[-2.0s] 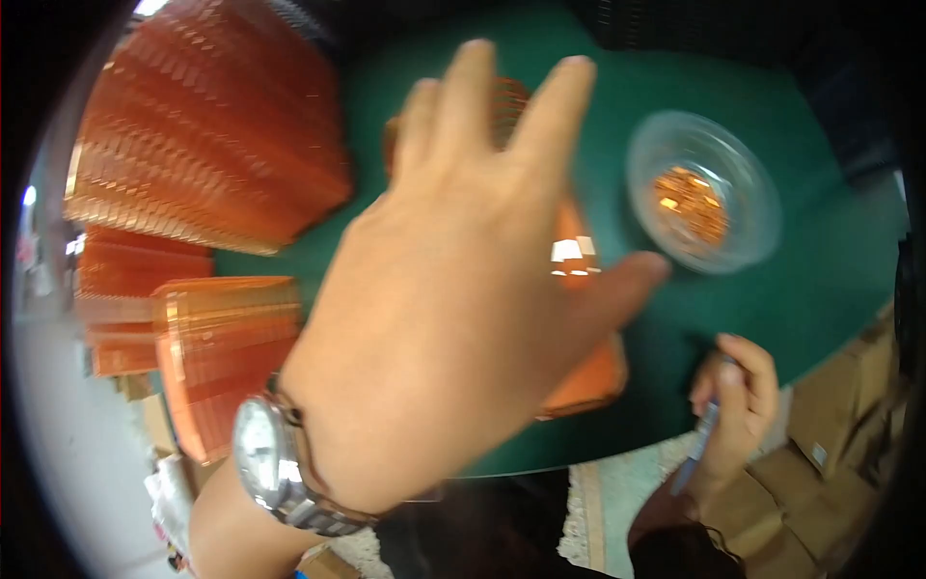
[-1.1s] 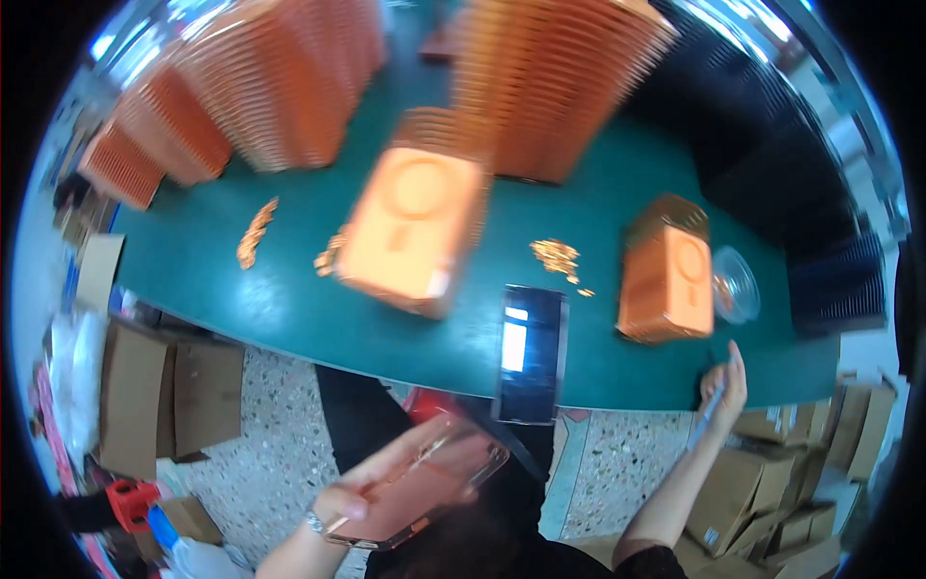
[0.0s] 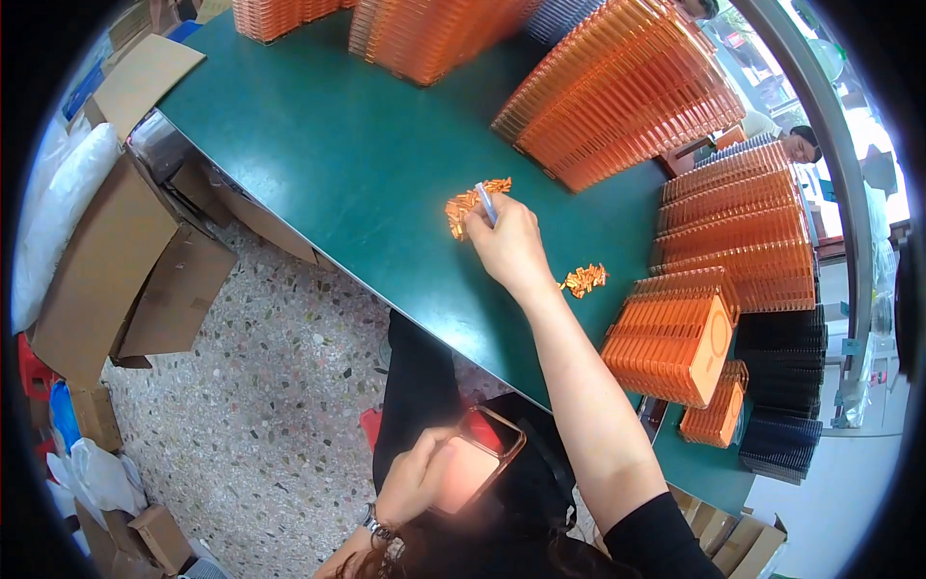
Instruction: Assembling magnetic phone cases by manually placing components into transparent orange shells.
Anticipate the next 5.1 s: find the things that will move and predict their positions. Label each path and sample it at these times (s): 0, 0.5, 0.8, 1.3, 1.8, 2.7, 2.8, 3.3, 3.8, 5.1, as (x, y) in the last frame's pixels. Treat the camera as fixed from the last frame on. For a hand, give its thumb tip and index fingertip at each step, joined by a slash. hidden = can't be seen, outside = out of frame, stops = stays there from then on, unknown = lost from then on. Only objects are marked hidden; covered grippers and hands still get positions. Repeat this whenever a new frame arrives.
transparent orange phone case: (470, 466) (493, 484) (536, 509) (538, 515) (516, 523) (507, 525) (505, 525) (507, 519) (498, 513) (500, 489)
pale blue pen-like tool: (488, 207) (543, 463) (587, 482) (581, 492) (566, 499) (555, 506) (553, 506) (554, 497) (554, 496) (564, 367)
left hand: (447, 448)/(450, 433) (474, 454)/(470, 448) (533, 480)/(529, 475) (533, 491)/(536, 483) (514, 499)/(509, 497) (499, 509)/(501, 499) (496, 506)/(501, 497) (502, 503)/(499, 499) (488, 495)/(490, 486) (492, 469)/(494, 462)
right hand: (471, 214)/(480, 220) (529, 461)/(531, 452) (558, 486)/(568, 483) (558, 494)/(560, 478) (535, 504)/(535, 480) (521, 510)/(522, 485) (516, 509)/(518, 485) (525, 506)/(519, 482) (515, 498)/(516, 475) (552, 354)/(555, 349)

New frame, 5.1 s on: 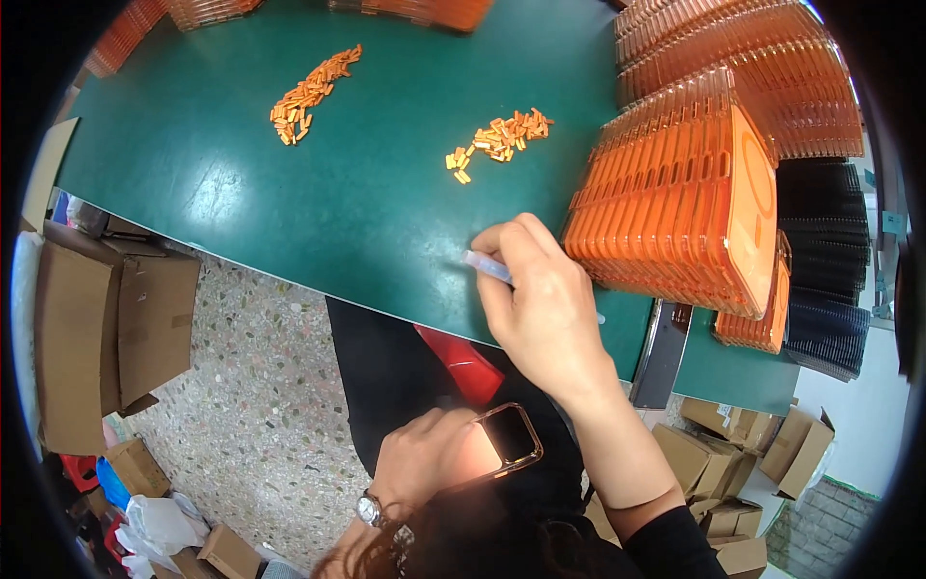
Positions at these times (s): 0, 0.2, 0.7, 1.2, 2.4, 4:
transparent orange phone case: (480, 452) (480, 452) (470, 447) (490, 459) (489, 462) (505, 463)
pale blue pen-like tool: (509, 276) (530, 270) (504, 285) (550, 418) (549, 424) (739, 383)
left hand: (465, 428)/(467, 417) (467, 430)/(469, 419) (454, 423)/(459, 414) (482, 429)/(482, 420) (477, 433)/(473, 436) (503, 430)/(506, 426)
right hand: (484, 260)/(487, 253) (501, 262)/(503, 253) (491, 290)/(498, 278) (507, 427)/(513, 415) (500, 433)/(503, 419) (721, 364)/(720, 363)

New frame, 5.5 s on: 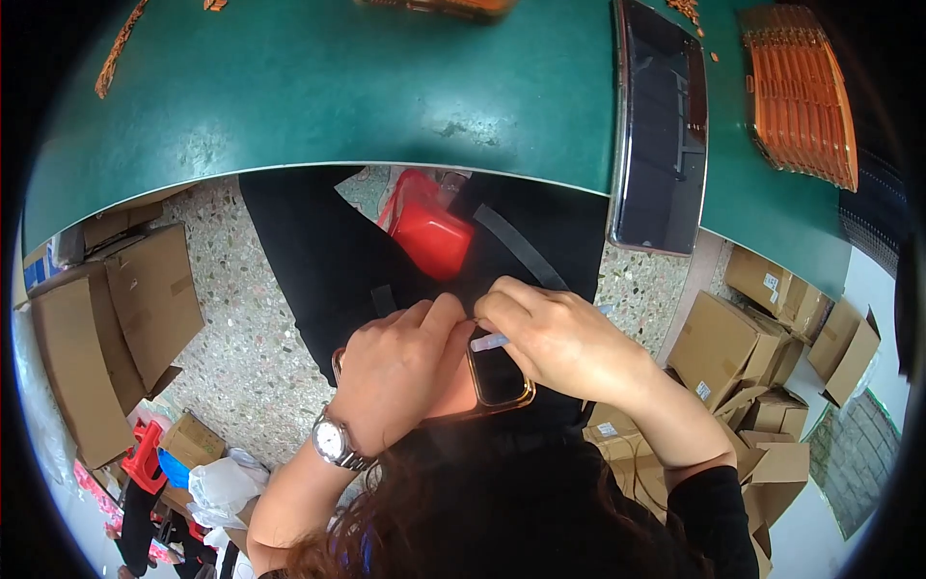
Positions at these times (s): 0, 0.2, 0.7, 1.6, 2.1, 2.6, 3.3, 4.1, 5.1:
transparent orange phone case: (454, 379) (452, 376) (456, 371) (415, 405) hidden hidden hidden hidden hidden
transparent orange phone case: (839, 98) (839, 98) (839, 98) (839, 98) (839, 98) (839, 98) (768, 91) (440, 265) (397, 336)
pale blue pen-like tool: (506, 340) (507, 333) (557, 314) (627, 305) (564, 287) (543, 273) (521, 263) (448, 182) (717, 81)
left hand: (460, 329)/(450, 324) (462, 324)/(446, 324) (453, 332)/(449, 326) (385, 473)/(388, 347) unknown
right hand: (504, 338)/(488, 314) (492, 334)/(481, 300) (486, 326)/(488, 302) (493, 352)/(496, 313) (484, 288)/(486, 271) (480, 255)/(473, 241) (472, 243)/(463, 238) (510, 309)/(512, 281) (707, 68)/(710, 74)

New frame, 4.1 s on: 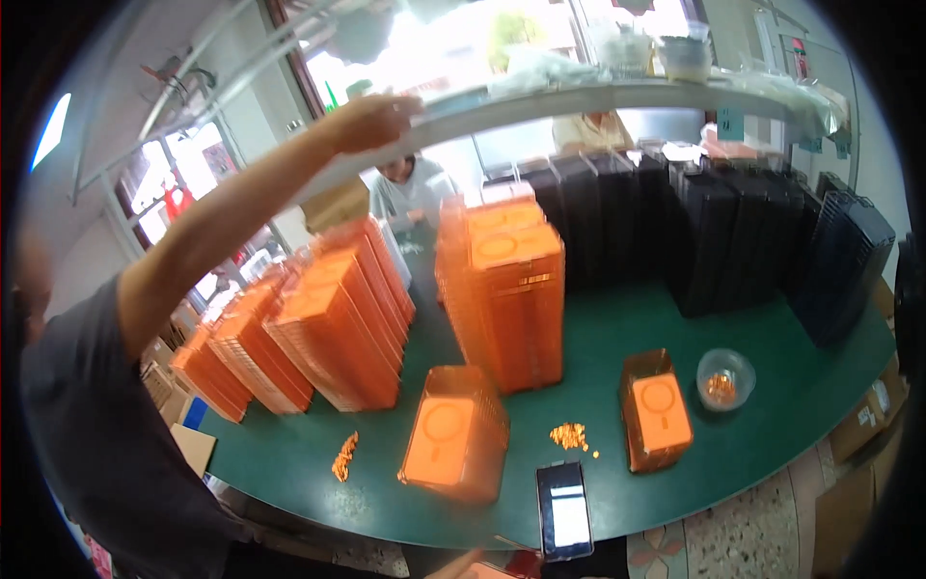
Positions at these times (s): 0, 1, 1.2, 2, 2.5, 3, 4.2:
transparent orange phone case: (492, 570) outside outside outside outside outside outside
pale blue pen-like tool: (518, 544) (610, 445) (615, 447) outside outside outside outside
left hand: (476, 563)/(473, 534) outside outside outside outside outside outside
right hand: outside (601, 444)/(608, 443) (605, 445)/(610, 443) outside outside outside outside

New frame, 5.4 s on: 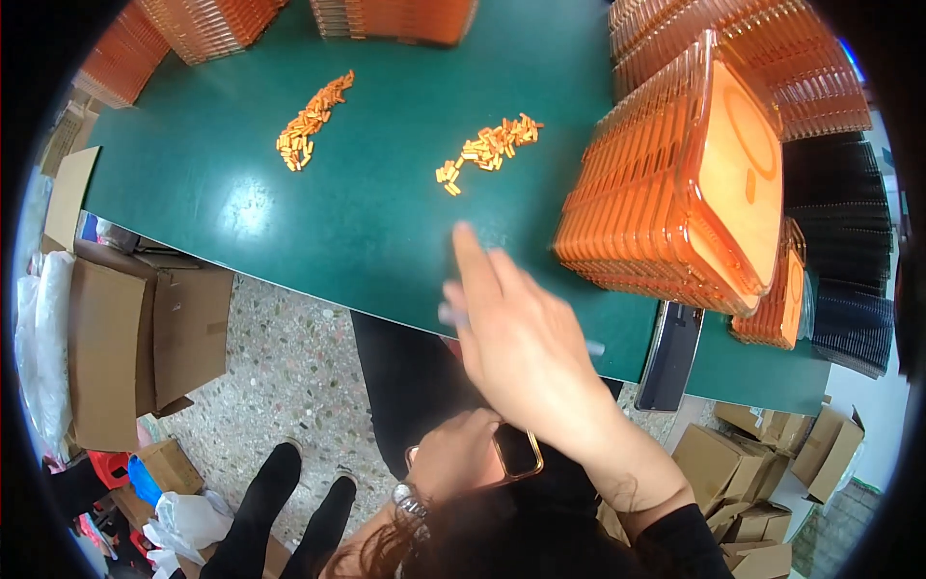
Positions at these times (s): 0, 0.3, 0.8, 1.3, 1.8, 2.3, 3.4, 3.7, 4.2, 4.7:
transparent orange phone case: (489, 457) (479, 452) (479, 462) (479, 461) (508, 472) (505, 471) (463, 457) (466, 436) (461, 444) (465, 452)
pale blue pen-like tool: (521, 331) (519, 293) (504, 258) (555, 427) (573, 429) (573, 427) (436, 422) (338, 185) (417, 210) (513, 406)
left hand: (491, 434)/(486, 426) (478, 427)/(478, 420) (473, 438)/(478, 429) (471, 429)/(472, 423) (502, 438)/(499, 434) (506, 438)/(492, 439) (459, 424)/(457, 416) (458, 404)/(457, 405) (451, 416)/(455, 411) (453, 421)/(453, 415)
right hand: (459, 302)/(462, 234) (469, 265)/(460, 209) (492, 246)/(499, 241) (518, 428)/(520, 422) (530, 442)/(533, 430) (529, 441)/(533, 421) (422, 426)/(415, 381) (333, 189)/(327, 159) (362, 196)/(364, 186) (503, 413)/(501, 404)

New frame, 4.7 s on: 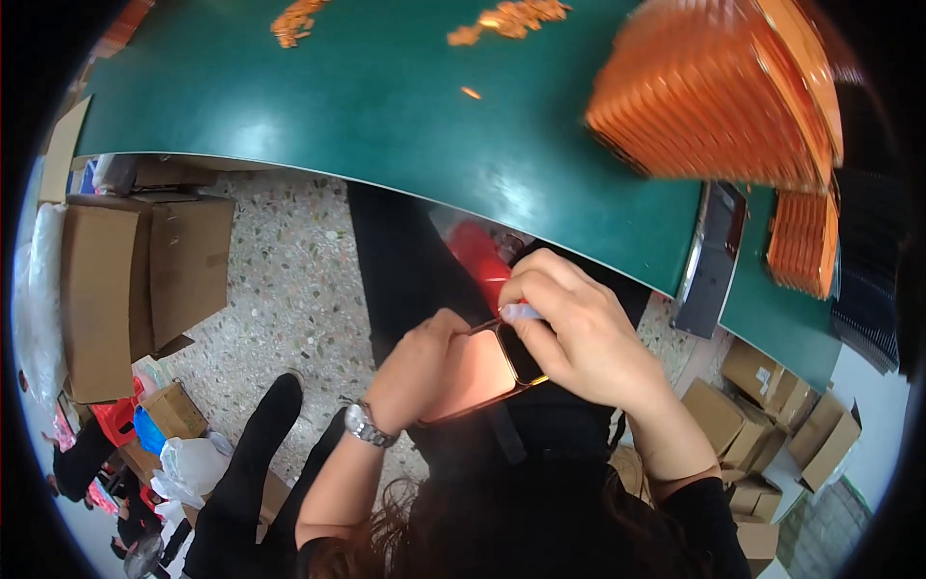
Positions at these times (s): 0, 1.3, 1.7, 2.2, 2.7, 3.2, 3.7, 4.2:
transparent orange phone case: (470, 372) (518, 384) (516, 382) (515, 381) (514, 395) (509, 425) (512, 396) hidden
pale blue pen-like tool: (530, 313) (592, 344) (582, 349) (581, 348) (589, 349) (644, 359) (627, 378) (530, 323)
left hand: (458, 337)/(458, 332) (514, 350)/(503, 347) (510, 343)/(498, 345) (507, 345)/(498, 346) (497, 365)/(500, 358) (494, 499)/(504, 393) (533, 546)/(450, 320) unknown
right hand: (517, 321)/(516, 309) (539, 356)/(535, 328) (528, 348)/(534, 341) (537, 355)/(531, 343) (533, 361)/(530, 342) (534, 411)/(542, 376) (587, 386)/(625, 332) (513, 324)/(506, 327)

